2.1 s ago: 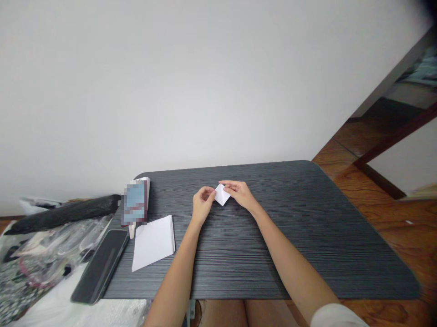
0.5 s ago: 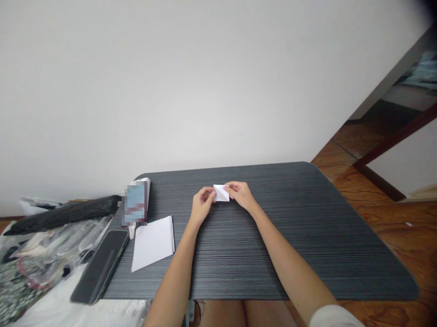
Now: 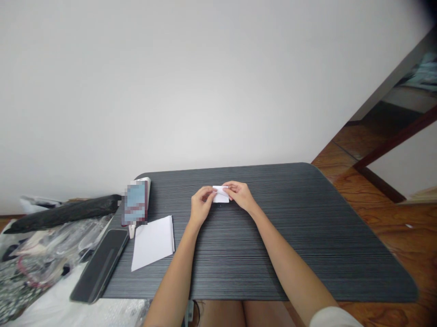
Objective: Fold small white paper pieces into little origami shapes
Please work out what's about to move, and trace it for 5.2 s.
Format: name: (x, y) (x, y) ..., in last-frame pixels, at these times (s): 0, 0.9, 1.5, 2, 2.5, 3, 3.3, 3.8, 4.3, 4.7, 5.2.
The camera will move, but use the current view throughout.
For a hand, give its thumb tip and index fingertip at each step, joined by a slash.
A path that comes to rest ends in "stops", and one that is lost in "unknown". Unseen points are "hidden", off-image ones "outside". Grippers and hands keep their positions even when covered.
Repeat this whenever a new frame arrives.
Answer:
right hand: (223, 190)/(222, 188) (222, 194)/(220, 191) (222, 192)/(222, 191) (222, 193)/(221, 195) (222, 191)/(224, 192) (222, 189)/(228, 190) stops

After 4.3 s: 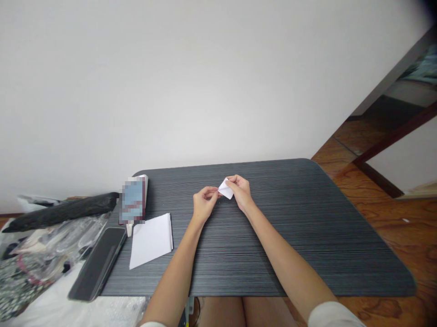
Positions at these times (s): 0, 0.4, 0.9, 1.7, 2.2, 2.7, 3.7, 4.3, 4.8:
small folded white paper: (226, 189) (225, 189) (225, 190) (223, 192) (224, 192) (225, 192) (220, 185) stops
left hand: (218, 192)/(218, 190) (219, 191)/(218, 191) (220, 190)/(221, 189) (219, 190)/(223, 186) (220, 191)/(225, 189) (221, 191)/(225, 190) (214, 188)/(216, 184) (214, 186)/(209, 178) (215, 187)/(215, 187)
right hand: (225, 181)/(230, 184) (224, 181)/(230, 184) (223, 182)/(228, 184) (220, 184)/(225, 187) (220, 185)/(225, 186) (222, 186)/(223, 174) (224, 182)/(220, 176) (225, 182)/(224, 185) (220, 184)/(220, 180)

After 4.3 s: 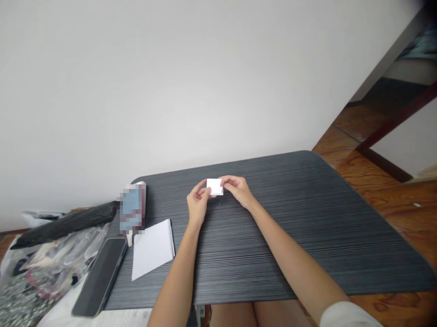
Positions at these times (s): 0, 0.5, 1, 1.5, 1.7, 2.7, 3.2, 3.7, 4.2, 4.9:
left hand: (212, 188)/(207, 180) (213, 189)/(213, 189) (211, 189)/(210, 186) (213, 190)/(215, 187) (212, 190)/(217, 193) (209, 191)/(212, 191) (213, 191)/(213, 185) (211, 192)/(214, 186) (215, 195)/(216, 183) (207, 189)/(208, 188)
right hand: (222, 183)/(222, 186) (218, 186)/(218, 181) (220, 189)/(215, 185) (222, 188)/(217, 186) (222, 189)/(219, 190) (223, 189)/(219, 192) (221, 185)/(219, 183) (215, 195)/(213, 193) (220, 185)/(220, 189) (215, 194)/(215, 195)

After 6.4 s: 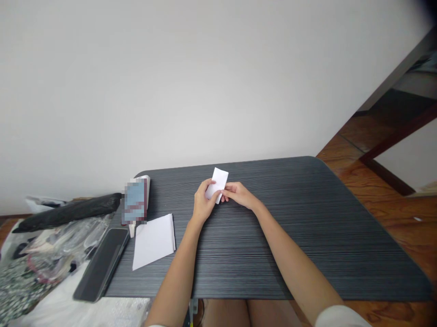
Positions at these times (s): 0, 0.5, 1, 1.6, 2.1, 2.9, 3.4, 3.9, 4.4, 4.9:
small folded white paper: (217, 184) (221, 190) (221, 194) (218, 200) (219, 200) (222, 203) (223, 194) stops
left hand: (219, 191)/(216, 183) (214, 188)/(212, 187) (219, 190)/(217, 189) (216, 193)/(215, 191) (217, 192)/(216, 192) (220, 196)/(220, 195) (216, 191)/(219, 189) stops

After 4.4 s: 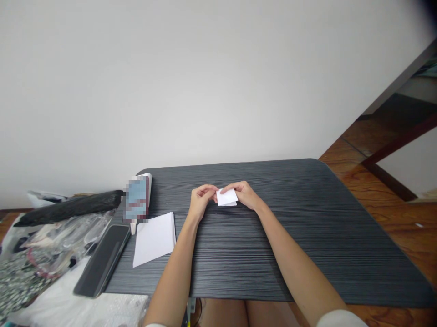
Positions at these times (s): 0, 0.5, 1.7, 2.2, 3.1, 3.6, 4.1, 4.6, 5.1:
small folded white paper: (227, 197) (225, 196) (227, 191) (228, 192) (223, 190) (224, 190) (225, 190) (226, 193) (227, 188)
left hand: (216, 190)/(218, 190) (219, 190)/(219, 188) (221, 193)/(223, 188) (221, 193)/(222, 189) (221, 193)/(221, 188) (226, 199)/(223, 186) (223, 196)/(222, 186) (219, 190)/(218, 191) (218, 190)/(220, 186)
right hand: (226, 194)/(220, 193) (227, 189)/(218, 189) (227, 180)/(225, 189) (227, 181)/(225, 189) (227, 181)/(223, 189) (228, 181)/(222, 187) (225, 185)/(222, 187) (223, 191)/(219, 187) (225, 186)/(223, 186)

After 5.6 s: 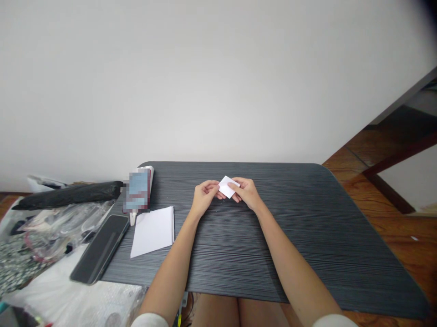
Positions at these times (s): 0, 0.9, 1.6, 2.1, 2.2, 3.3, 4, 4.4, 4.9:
small folded white paper: (229, 187) (223, 190) (222, 190) (219, 192) (218, 192) (227, 198) (230, 199) (228, 200) (227, 197)
left hand: (221, 186)/(221, 185) (218, 185)/(221, 183) (217, 184)/(220, 182) (218, 186)/(220, 182) (218, 187)/(220, 183) (223, 194)/(225, 195) (229, 196)/(233, 197) (229, 195)/(232, 196) (225, 194)/(228, 194)
right hand: (228, 184)/(225, 185) (224, 190)/(228, 192) (223, 189)/(222, 191) (220, 191)/(220, 184) (220, 190)/(220, 188) (232, 195)/(228, 193) (233, 195)/(232, 193) stops

